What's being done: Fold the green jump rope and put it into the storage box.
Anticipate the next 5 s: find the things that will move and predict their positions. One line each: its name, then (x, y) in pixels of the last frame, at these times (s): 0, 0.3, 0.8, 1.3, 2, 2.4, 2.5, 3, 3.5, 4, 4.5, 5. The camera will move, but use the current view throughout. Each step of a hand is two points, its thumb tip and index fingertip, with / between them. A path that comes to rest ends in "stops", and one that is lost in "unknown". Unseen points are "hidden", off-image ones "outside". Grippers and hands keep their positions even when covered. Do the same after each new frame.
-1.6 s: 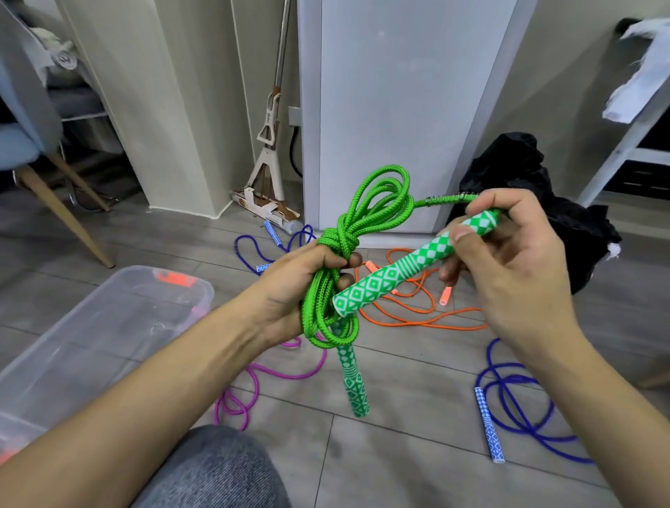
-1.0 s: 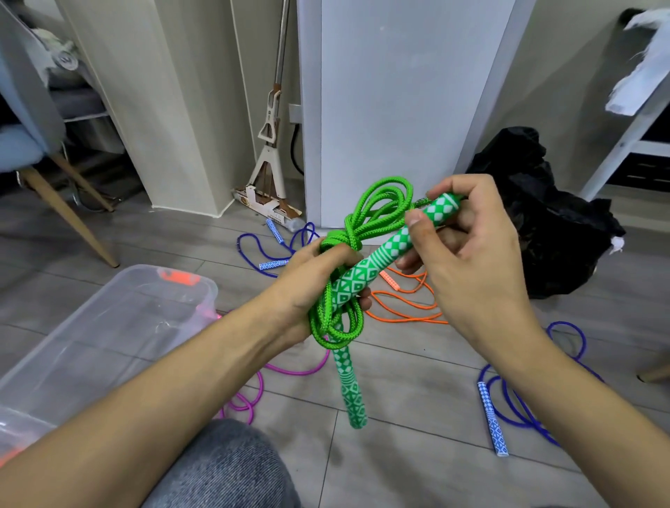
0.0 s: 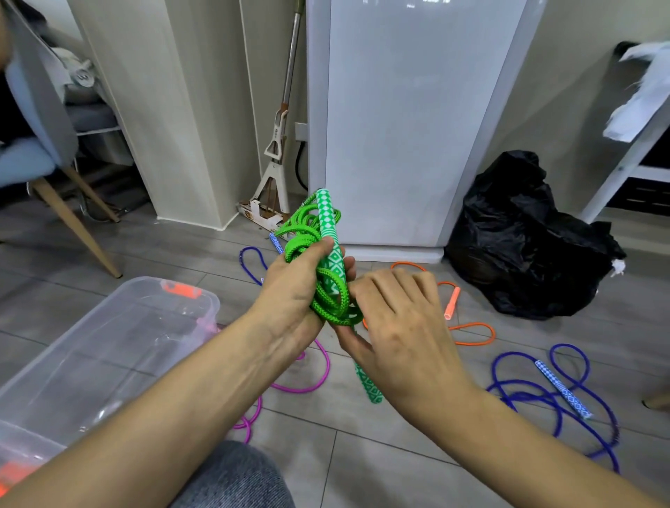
green jump rope: (319, 257) (319, 260) (344, 268) (329, 263) (284, 242) (302, 246) (316, 247) (318, 238) (339, 246) (357, 263) (413, 220) (422, 238)
left hand: (335, 242)/(340, 245) (333, 245)/(343, 251) (353, 264)/(355, 260) (343, 265)/(331, 263) (278, 221)/(267, 226) (319, 228)/(314, 227) (334, 230)/(326, 230) (320, 209)/(322, 216) (358, 228)/(353, 224) (380, 289)/(369, 271) (356, 367)/(358, 358) (329, 394)/(337, 407)
right hand: (339, 313)/(354, 302) (333, 313)/(349, 311) (394, 299)/(388, 283) (355, 316)/(348, 321) (388, 483)/(399, 456) (339, 402)/(342, 365) (327, 349)/(323, 331) (346, 342)/(370, 362) (397, 317)/(392, 299) (360, 241)/(360, 243) (426, 200)/(422, 203) (435, 206)/(434, 217)

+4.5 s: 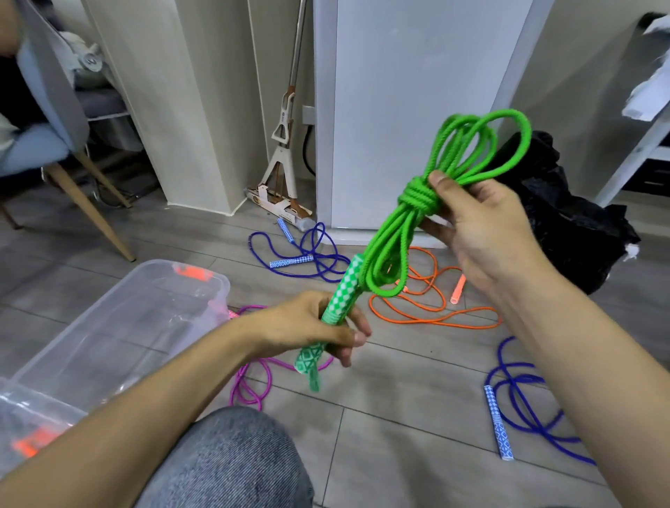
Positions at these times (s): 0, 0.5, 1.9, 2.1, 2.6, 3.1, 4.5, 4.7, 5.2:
green jump rope: (418, 199) (427, 217) (383, 276) (386, 264) (332, 322) (316, 288) (112, 298) (110, 309) (111, 379)
left hand: (360, 342)/(362, 333) (334, 367)/(342, 380) (321, 285)/(331, 283) (321, 272)/(338, 291) (335, 289)/(344, 293) (287, 268)/(302, 259) (118, 291)/(123, 295) (94, 296)/(98, 304) (56, 346)/(80, 335)
right hand: (431, 179)/(427, 181) (440, 186)/(439, 196) (367, 281)/(376, 281) (360, 286)/(359, 264) (338, 300)/(331, 285) (352, 299)/(304, 281) (107, 340)/(120, 304) (105, 340)/(121, 309) (103, 391)/(130, 351)

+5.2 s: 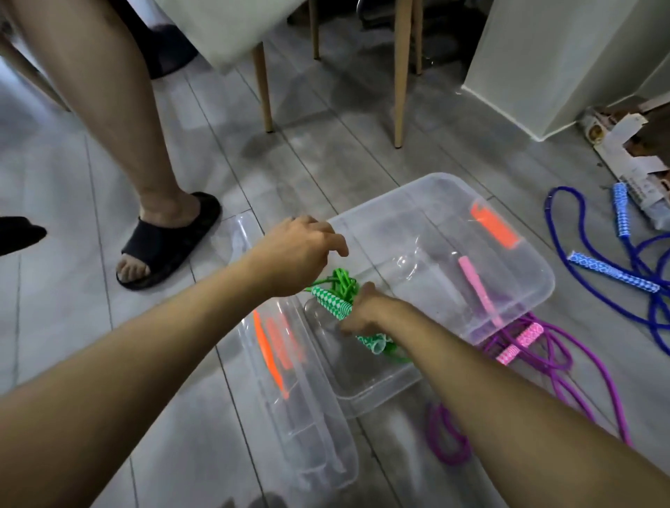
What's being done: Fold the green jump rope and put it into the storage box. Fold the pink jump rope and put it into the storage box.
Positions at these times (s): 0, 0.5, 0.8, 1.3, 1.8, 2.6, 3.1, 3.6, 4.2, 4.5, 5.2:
green jump rope: (341, 299) (331, 330) (333, 328) (339, 323) stops
pink jump rope: (529, 356) (529, 356) (529, 356) (529, 356) (529, 356) (529, 356) (528, 387) (520, 393) (560, 443) outside outside
left hand: (325, 249)/(349, 247) (326, 245)/(345, 240) (328, 253)/(344, 247) (370, 256)/(385, 247) (583, 343)/(577, 318) (550, 418)/(568, 375) (510, 417)/(526, 413) (509, 441)/(525, 421) (557, 398)/(552, 376) outside unknown
right hand: (336, 322)/(373, 282) (323, 358)/(345, 305) (345, 354)/(349, 343) (397, 282)/(406, 241) outside (637, 477)/(645, 413) (616, 434)/(613, 390) (542, 350)/(531, 321) (585, 454)/(578, 432) outside outside

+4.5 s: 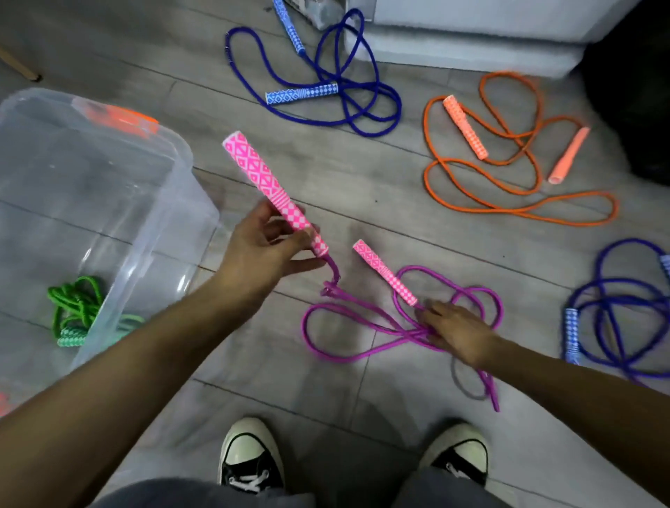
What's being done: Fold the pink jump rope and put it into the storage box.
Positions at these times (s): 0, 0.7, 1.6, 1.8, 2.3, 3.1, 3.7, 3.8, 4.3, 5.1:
pink jump rope: (393, 319) (485, 421) outside outside outside outside outside outside hidden hidden
left hand: (313, 233)/(304, 217) outside unknown
right hand: (433, 340)/(425, 320) (501, 246)/(467, 245) outside outside/(640, 300) outside unknown

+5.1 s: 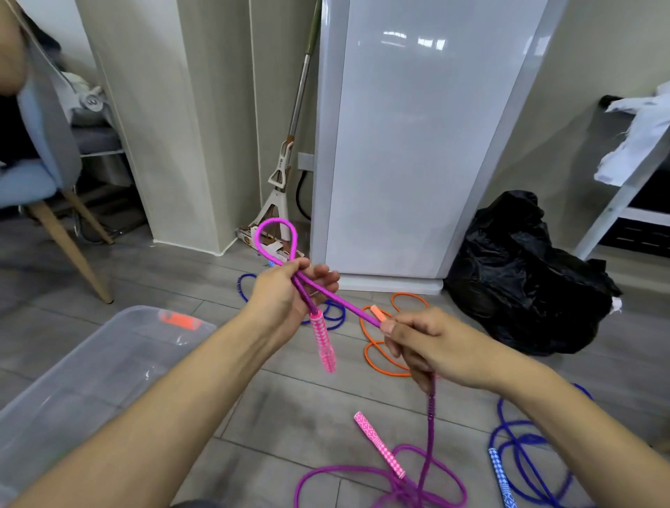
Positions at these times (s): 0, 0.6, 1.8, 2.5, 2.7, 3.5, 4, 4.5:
pink jump rope: (330, 295) (329, 342) (329, 275) (362, 278) (336, 281) (371, 290) (337, 280) (346, 289)
left hand: (302, 263)/(311, 265) (313, 272)/(316, 280) (332, 271)/(335, 278) (377, 277)/(379, 296) (334, 267)/(341, 275) (376, 281)/(390, 300) (345, 264)/(351, 283) (360, 277)/(365, 291)
right hand: (380, 324)/(396, 353) (434, 276)/(434, 299) (468, 271)/(462, 292) (372, 299)/(383, 333) (382, 317)/(400, 351) (404, 282)/(411, 307) (421, 304)/(436, 332) (439, 269)/(437, 292)

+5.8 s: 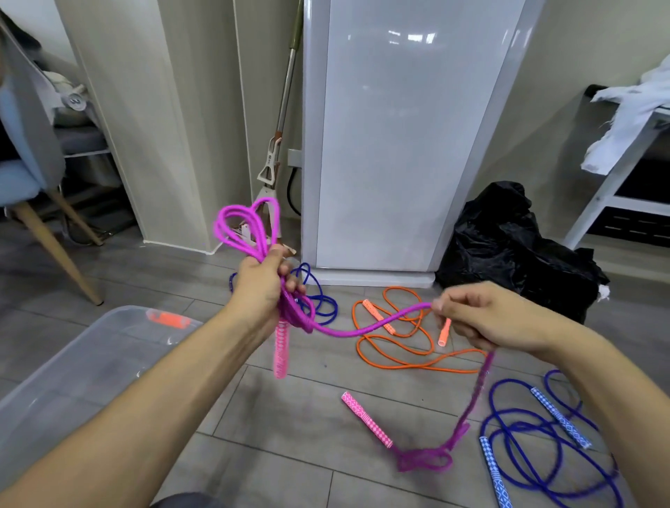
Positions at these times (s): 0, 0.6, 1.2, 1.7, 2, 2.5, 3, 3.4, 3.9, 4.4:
pink jump rope: (277, 272) (358, 287) (297, 284) (348, 281) (323, 288) (305, 291) (351, 306) (310, 282) (297, 285) (344, 289)
left hand: (282, 246)/(287, 256) (375, 277)/(384, 300) (303, 255)/(308, 271) (372, 265)/(370, 297) (327, 249)/(336, 275) (330, 259)/(325, 283) (379, 288)/(383, 305) (323, 257)/(331, 264) (322, 258)/(317, 278) (367, 281)/(368, 301)
right hand: (433, 306)/(446, 331) (386, 267)/(392, 295) (460, 262)/(458, 279) (364, 293)/(370, 321) (356, 308)/(377, 340) (412, 280)/(422, 306) (380, 277)/(390, 310) (398, 293)/(428, 327) (462, 249)/(461, 271) (355, 303)/(360, 331)

